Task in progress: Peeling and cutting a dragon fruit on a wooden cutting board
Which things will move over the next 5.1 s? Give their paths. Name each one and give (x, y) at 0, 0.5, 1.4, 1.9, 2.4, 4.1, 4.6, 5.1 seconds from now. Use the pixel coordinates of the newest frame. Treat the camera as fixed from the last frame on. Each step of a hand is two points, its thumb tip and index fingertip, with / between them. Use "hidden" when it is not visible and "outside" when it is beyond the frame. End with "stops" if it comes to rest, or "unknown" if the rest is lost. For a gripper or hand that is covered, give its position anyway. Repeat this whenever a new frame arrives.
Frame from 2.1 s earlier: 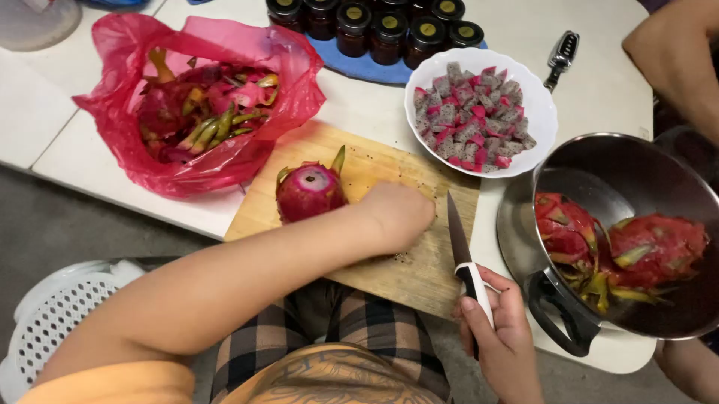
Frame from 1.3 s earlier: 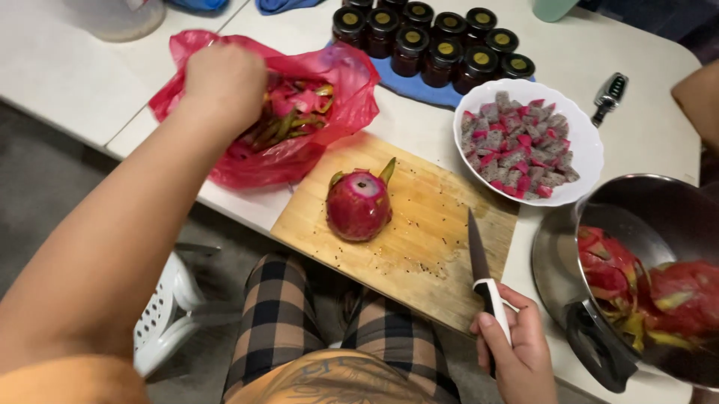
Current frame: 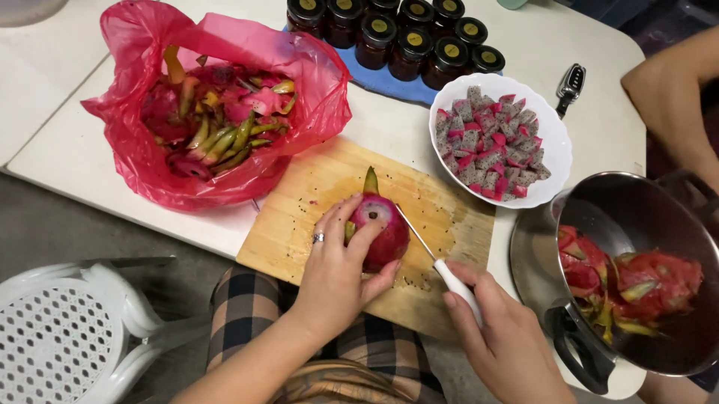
knife with black and white handle: (437, 264) (426, 264) (427, 260) (422, 248) (441, 269) (472, 277) (483, 273) (493, 270)
trimmed dragon fruit: (376, 230) (376, 231) (377, 232) (379, 232) (377, 234) (407, 259) (413, 263) (376, 230)
left hand: (394, 261)/(381, 222) (393, 260)/(384, 222) (394, 263)/(388, 225) (396, 263)/(388, 225) (389, 234)/(364, 202) (397, 312)/(423, 228) (410, 317)/(417, 235) (397, 276)/(361, 199)
right hand: (450, 301)/(448, 268) (436, 303)/(436, 267) (434, 298)/(437, 262) (426, 282)/(430, 249) (441, 303)/(439, 301) (449, 303)/(453, 299) unknown

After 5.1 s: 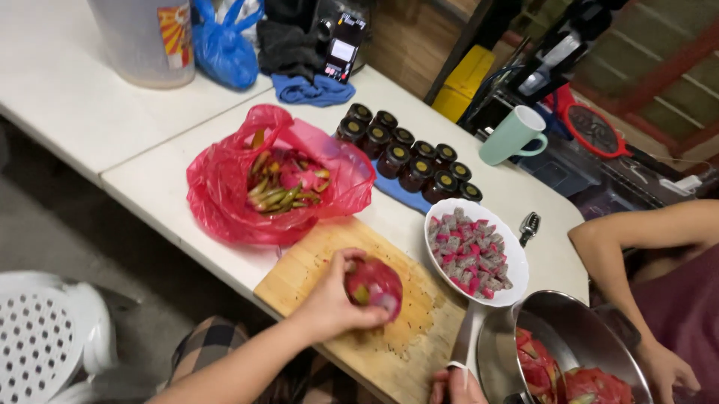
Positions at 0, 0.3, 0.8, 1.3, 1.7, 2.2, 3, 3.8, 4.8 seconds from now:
knife with black and white handle: (460, 357) (434, 366) (400, 339) (404, 346) (403, 345) (393, 336) (398, 337) (401, 342) (400, 319)
trimmed dragon fruit: (373, 288) (357, 285) (357, 292) (362, 299) (361, 300) (361, 300) (362, 308) stops
left hand: (387, 321)/(368, 259) (365, 305)/(350, 258) (365, 316)/(354, 264) (369, 319)/(363, 272) (368, 320)/(362, 274) (367, 321)/(362, 270) (364, 334)/(362, 276) (362, 339)/(361, 281) (352, 337)/(359, 279)
right hand: (472, 374)/(435, 376) (445, 376)/(421, 380) (404, 357)/(411, 356) (408, 361)/(415, 361) (407, 360)/(415, 364) (397, 352)/(405, 351) (401, 353)/(414, 366) (403, 355)/(411, 366) (410, 326)/(400, 351)

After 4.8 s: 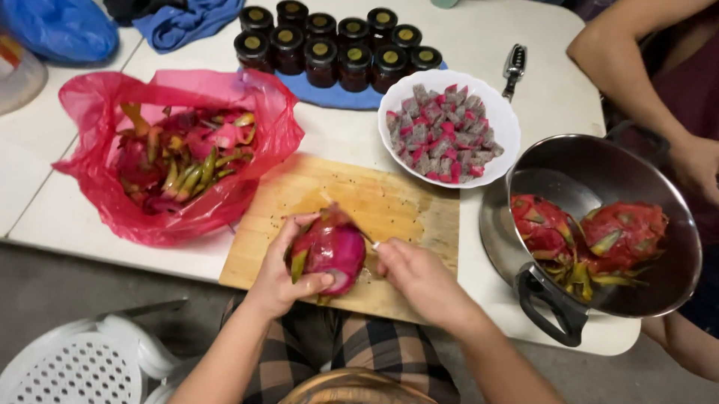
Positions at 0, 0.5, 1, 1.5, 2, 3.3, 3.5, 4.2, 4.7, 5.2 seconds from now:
knife with black and white handle: (371, 242) (383, 240) (386, 241) (393, 262) (394, 275) (385, 257) (361, 233) (385, 257) (379, 239) (387, 266)
trimmed dragon fruit: (329, 252) (341, 242) (354, 233) (337, 245) (332, 247) (333, 248) (336, 253) (336, 255) (343, 253) (325, 248)
small pink peel piece: hidden (377, 201) (373, 229) stops
broad pink peel piece: hidden hidden hidden hidden hidden hidden hidden hidden (372, 231) (381, 217)
left hand: (326, 281)/(315, 219) (345, 281)/(341, 209) (372, 253)/(348, 205) (354, 257)/(333, 218) (346, 258)/(331, 218) (344, 266)/(332, 223) (345, 267)/(331, 225) (349, 272)/(335, 230) (351, 276)/(339, 235) (331, 264)/(304, 222)
right hand: (383, 246)/(383, 273) (395, 239)/(376, 266) (399, 236)/(381, 264) (400, 275)/(408, 286) (398, 290)/(414, 290) (389, 273)/(406, 278) (371, 257)/(389, 263) (389, 265)/(400, 282) (388, 251)/(392, 272) (398, 271)/(391, 303)

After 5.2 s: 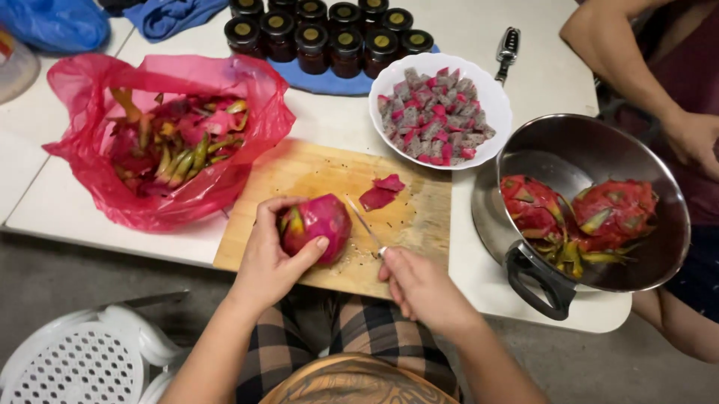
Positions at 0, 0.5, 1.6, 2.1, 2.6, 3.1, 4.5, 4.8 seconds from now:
knife with black and white handle: (379, 246) (360, 235) (374, 271) (349, 246) (355, 245) (345, 243) (337, 224) (322, 214)
trimmed dragon fruit: (316, 228) (312, 224) (316, 206) (301, 205) (299, 204) (290, 202) (289, 205) (291, 209)
left hand: (323, 243)/(294, 202) (329, 253)/(310, 199) (324, 234)/(309, 177) (306, 226)/(292, 175) (311, 226)/(288, 175) (292, 224)/(281, 174) (294, 227)/(288, 177) (296, 231)/(291, 178)
right hand: (389, 251)/(382, 282) (363, 244)/(373, 265) (379, 287)/(396, 297) (353, 262)/(373, 272) (358, 260)/(374, 270) (346, 259)/(367, 266) (336, 245)/(360, 246) (322, 235)/(350, 236)

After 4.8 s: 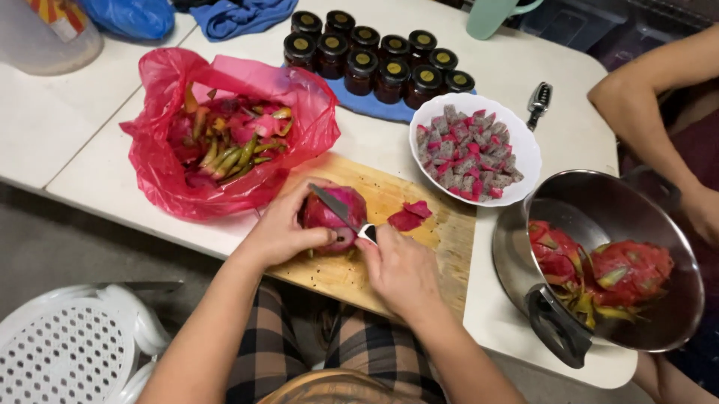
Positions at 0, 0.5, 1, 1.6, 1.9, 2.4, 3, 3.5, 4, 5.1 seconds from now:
knife with black and white handle: (359, 228) (364, 232) (387, 229) (421, 251) (425, 249) (431, 253) (436, 260) (444, 248) (441, 252) (382, 261)
trimmed dragon fruit: (335, 218) (338, 222) (335, 227) (354, 227) (364, 223) (360, 217) (362, 223) (363, 219) (369, 220) (345, 226)
narrow pink peel piece: hidden hidden (391, 233) (410, 243) (413, 241) (414, 236) (418, 241) (420, 234) (413, 236) (399, 247)
left hand: (337, 240)/(338, 189) (338, 246)/(340, 191) (339, 254)/(338, 201) (365, 262)/(365, 200) (378, 247)/(389, 203) (397, 263)/(429, 245) (398, 270)/(434, 250) (390, 267)/(415, 238) (391, 271)/(432, 238) (355, 263)/(342, 199)
right hand: (358, 248)/(382, 253) (364, 251)/(385, 256) (388, 244)/(401, 252) (420, 270)/(440, 271) (422, 271)/(444, 268) (426, 271)/(449, 269) (431, 277)/(455, 278) (442, 274)/(469, 281) (439, 278)/(464, 280) (385, 287)/(389, 284)

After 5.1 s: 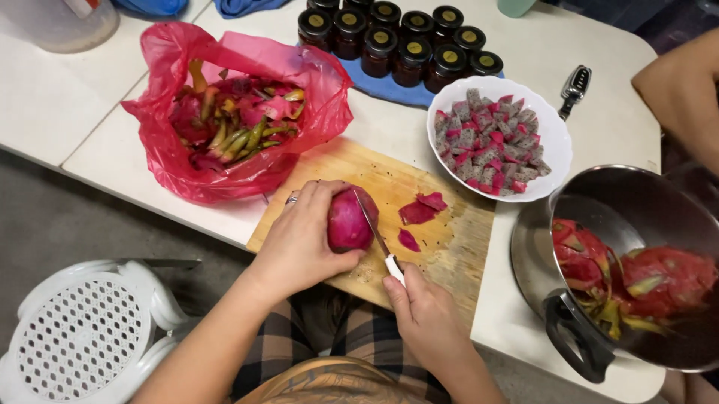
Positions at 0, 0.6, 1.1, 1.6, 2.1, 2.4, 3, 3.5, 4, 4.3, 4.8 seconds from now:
knife with black and white handle: (388, 256) (400, 277) (391, 273) (377, 267) (393, 273) (393, 270) (407, 273) (400, 289) (399, 277) (385, 258) (395, 282)
trimmed dragon fruit: (349, 219) (347, 222) (346, 224) (318, 233) (351, 234) (357, 224) (370, 234) (361, 241) stops
left hand: (358, 257)/(347, 190) (364, 262)/(340, 202) (363, 260)/(339, 206) (336, 272)/(301, 210) (339, 267)/(343, 204) (367, 262)/(358, 183) (370, 264)/(379, 205) (371, 265)/(352, 225) stops
right hand: (389, 283)/(395, 280) (406, 299)/(405, 292) (395, 296)/(399, 287) (385, 287)/(390, 300) (397, 296)/(403, 282) (401, 291)/(401, 292) (411, 291)/(407, 303) (401, 308)/(410, 317) (399, 298)/(410, 305) (386, 280)/(404, 290) (396, 304)/(412, 314)

